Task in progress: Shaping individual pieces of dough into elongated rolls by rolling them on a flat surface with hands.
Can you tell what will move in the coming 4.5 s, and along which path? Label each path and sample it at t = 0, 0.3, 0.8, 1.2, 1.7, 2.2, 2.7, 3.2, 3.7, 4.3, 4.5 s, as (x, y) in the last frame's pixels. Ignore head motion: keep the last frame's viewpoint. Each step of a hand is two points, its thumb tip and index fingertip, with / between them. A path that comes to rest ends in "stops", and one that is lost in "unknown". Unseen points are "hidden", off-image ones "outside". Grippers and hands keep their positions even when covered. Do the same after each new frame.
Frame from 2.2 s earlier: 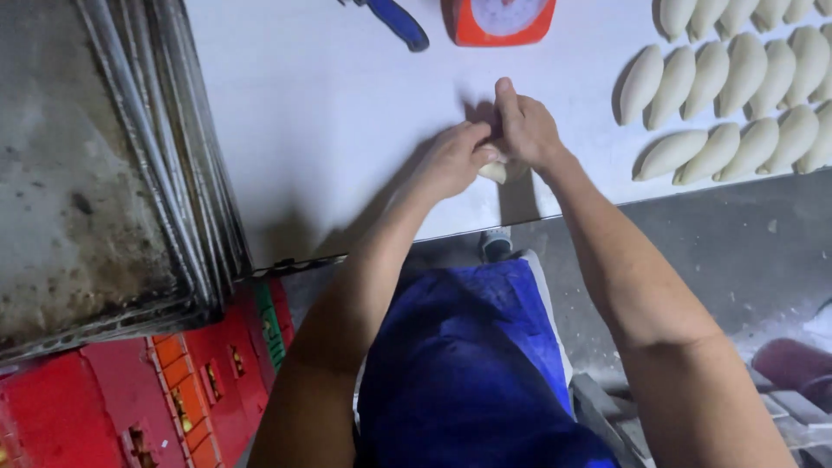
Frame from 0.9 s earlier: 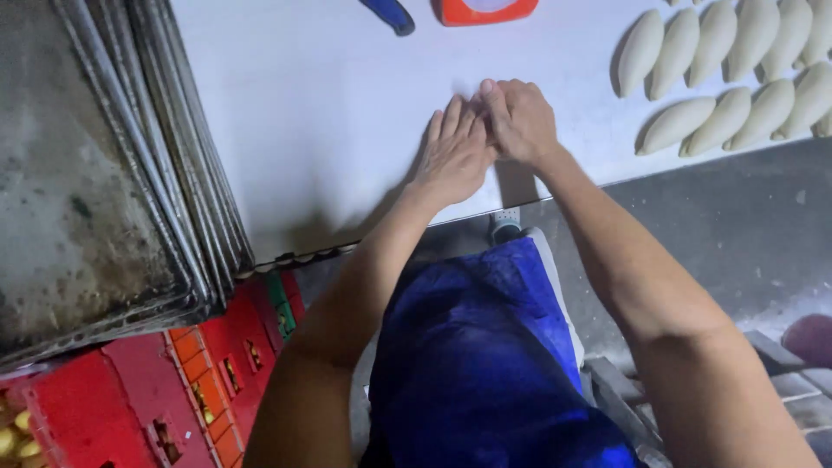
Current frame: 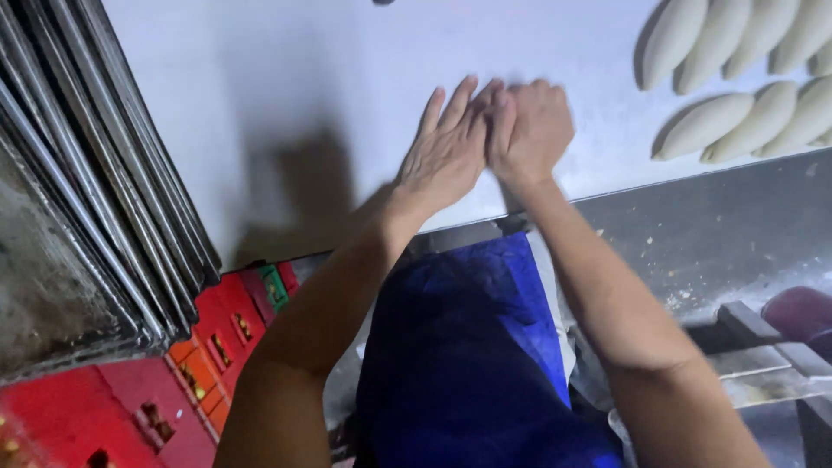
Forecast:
pale dough piece: hidden hidden hidden hidden hidden hidden (485, 163) (645, 7) (613, 42) stops
left hand: (469, 139)/(497, 94) (482, 152)/(487, 103) (482, 146)/(490, 102) (482, 160)/(490, 115) (525, 173)/(511, 120) (528, 78)/(535, 72) (428, 111)/(424, 97) (446, 98)/(443, 86) (448, 90)/(445, 91) (433, 169)/(463, 190) (457, 221)/(453, 177)
right hand: (504, 96)/(505, 109) (499, 90)/(496, 114) (500, 91)/(507, 113) (501, 116)/(501, 114) (584, 174)/(561, 112) (583, 72)/(538, 53) (495, 193)/(490, 145) (600, 3)/outside outside (429, 261)/(444, 206) (446, 281)/(495, 210)

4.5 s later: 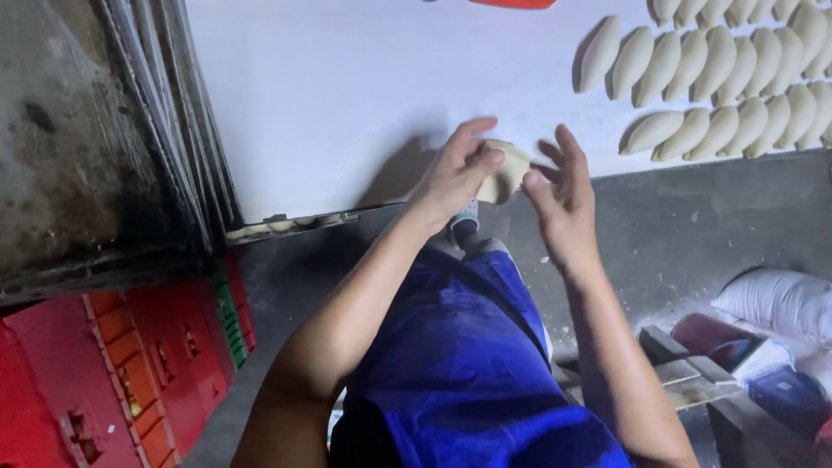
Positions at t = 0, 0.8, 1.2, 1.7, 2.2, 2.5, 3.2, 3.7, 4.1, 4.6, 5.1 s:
pale dough piece: (502, 172) (509, 135) (520, 100) (486, 108) (482, 115) (489, 114) (491, 118) (478, 119) (482, 121) stops
left hand: (503, 152)/(494, 123) (490, 101)/(504, 132) (505, 76)/(489, 90) (473, 155)/(470, 98) (471, 110)/(469, 84) (483, 90)/(483, 72) (492, 86)/(490, 92) (466, 104)/(472, 81) (461, 122)/(470, 96) (474, 124)/(476, 106) (471, 122)/(479, 102)
right hand: (506, 184)/(542, 136) (555, 103)/(499, 138) (511, 128)/(515, 107) (506, 121)/(503, 107) (515, 106)/(504, 100) (491, 91)/(490, 81) (526, 48)/(512, 98) (488, 45)/(496, 67) (485, 76)/(495, 76) (507, 50)/(494, 95) (499, 55)/(494, 100)

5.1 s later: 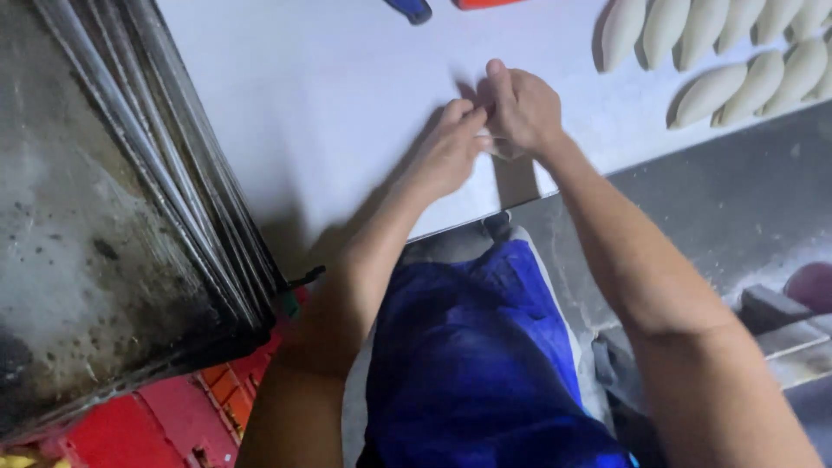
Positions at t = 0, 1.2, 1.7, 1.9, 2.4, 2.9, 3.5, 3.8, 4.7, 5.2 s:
left hand: (482, 135)/(487, 112) (511, 142)/(511, 100) (506, 137)/(516, 83) (513, 150)/(507, 114) (513, 130)/(520, 86) (508, 139)/(519, 101) (487, 100)/(498, 49) (499, 122)/(493, 90) (491, 130)/(494, 87) (535, 141)/(536, 90)
right hand: (498, 60)/(505, 102) (528, 65)/(516, 104) (536, 77)/(533, 100) (530, 82)/(513, 113) (534, 73)/(527, 98) (536, 92)/(538, 108) (517, 37)/(516, 64) (512, 47)/(495, 89) (510, 71)/(507, 83) (552, 104)/(564, 61)

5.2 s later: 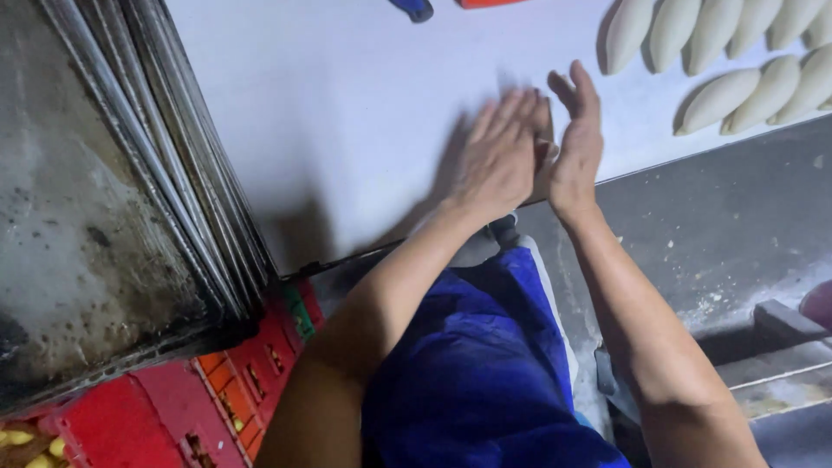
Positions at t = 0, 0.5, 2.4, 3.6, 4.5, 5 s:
pale dough piece: hidden hidden hidden (478, 208) (501, 102) (492, 106)
left hand: (532, 152)/(534, 101) (542, 73)/(542, 59) (491, 59)/(484, 67) (429, 151)/(468, 179) (471, 163)/(446, 116) (492, 170)/(489, 113)
right hand: (548, 116)/(563, 74) (558, 52)/(546, 33) outside (483, 224)/(486, 198) (555, 157)/(570, 132) (503, 140)/(497, 121)

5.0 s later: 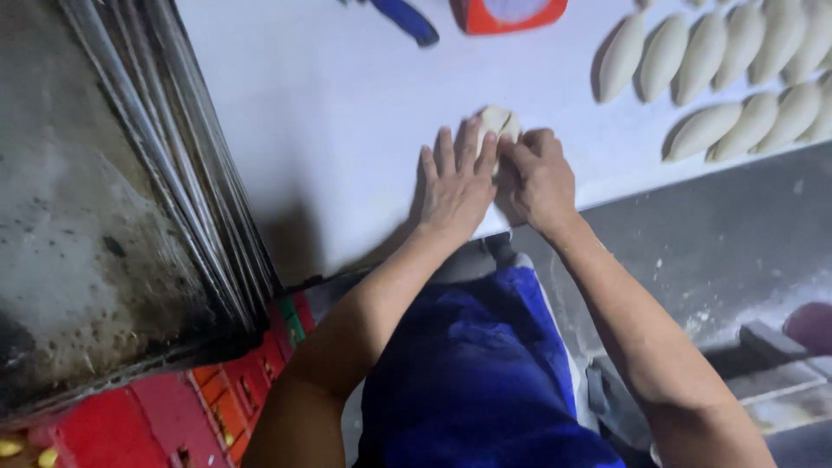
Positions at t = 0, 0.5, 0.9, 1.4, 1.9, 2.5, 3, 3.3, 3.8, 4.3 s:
pale dough piece: (495, 133) (496, 148) (496, 151) (483, 154) (490, 166) (487, 164) (493, 166) hidden hidden hidden
left hand: (493, 191)/(491, 139) (478, 126)/(473, 125) (498, 113)/(493, 93) (477, 147)/(479, 116) (480, 158)/(481, 131) (477, 156)/(481, 127) (484, 162)/(486, 148) (474, 163)/(479, 132) (476, 165)/(482, 141) (481, 164)/(483, 146)
right hand: (504, 164)/(499, 146) (524, 132)/(522, 116) (509, 124)/(507, 107) (493, 93)/(501, 103) (497, 84)/(491, 131) (506, 91)/(494, 132) (504, 92)/(497, 141) (505, 109)/(503, 127) (510, 112)/(506, 132) (513, 116)/(506, 141)

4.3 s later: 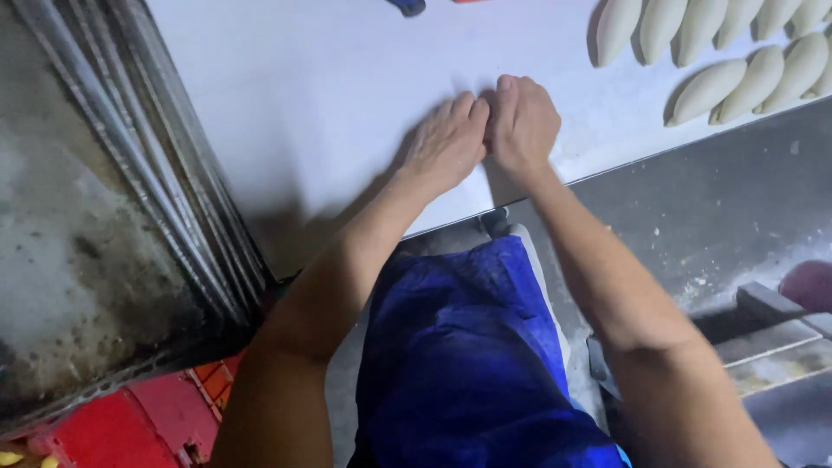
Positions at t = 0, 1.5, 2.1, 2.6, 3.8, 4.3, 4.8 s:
pale dough piece: hidden hidden (496, 162) hidden (618, 157) (671, 117) (695, 109)
left hand: (476, 138)/(479, 119) (482, 156)/(487, 118) (482, 200)/(487, 157) (535, 119)/(527, 117) (460, 133)/(461, 129) (503, 132)/(495, 118) (500, 137)/(495, 116)
right hand: (512, 83)/(504, 112) (501, 103)/(508, 120) (494, 174)/(493, 133) (561, 103)/(532, 80) (597, 183)/(645, 129) (643, 123)/(704, 85) (698, 146)/(735, 82)

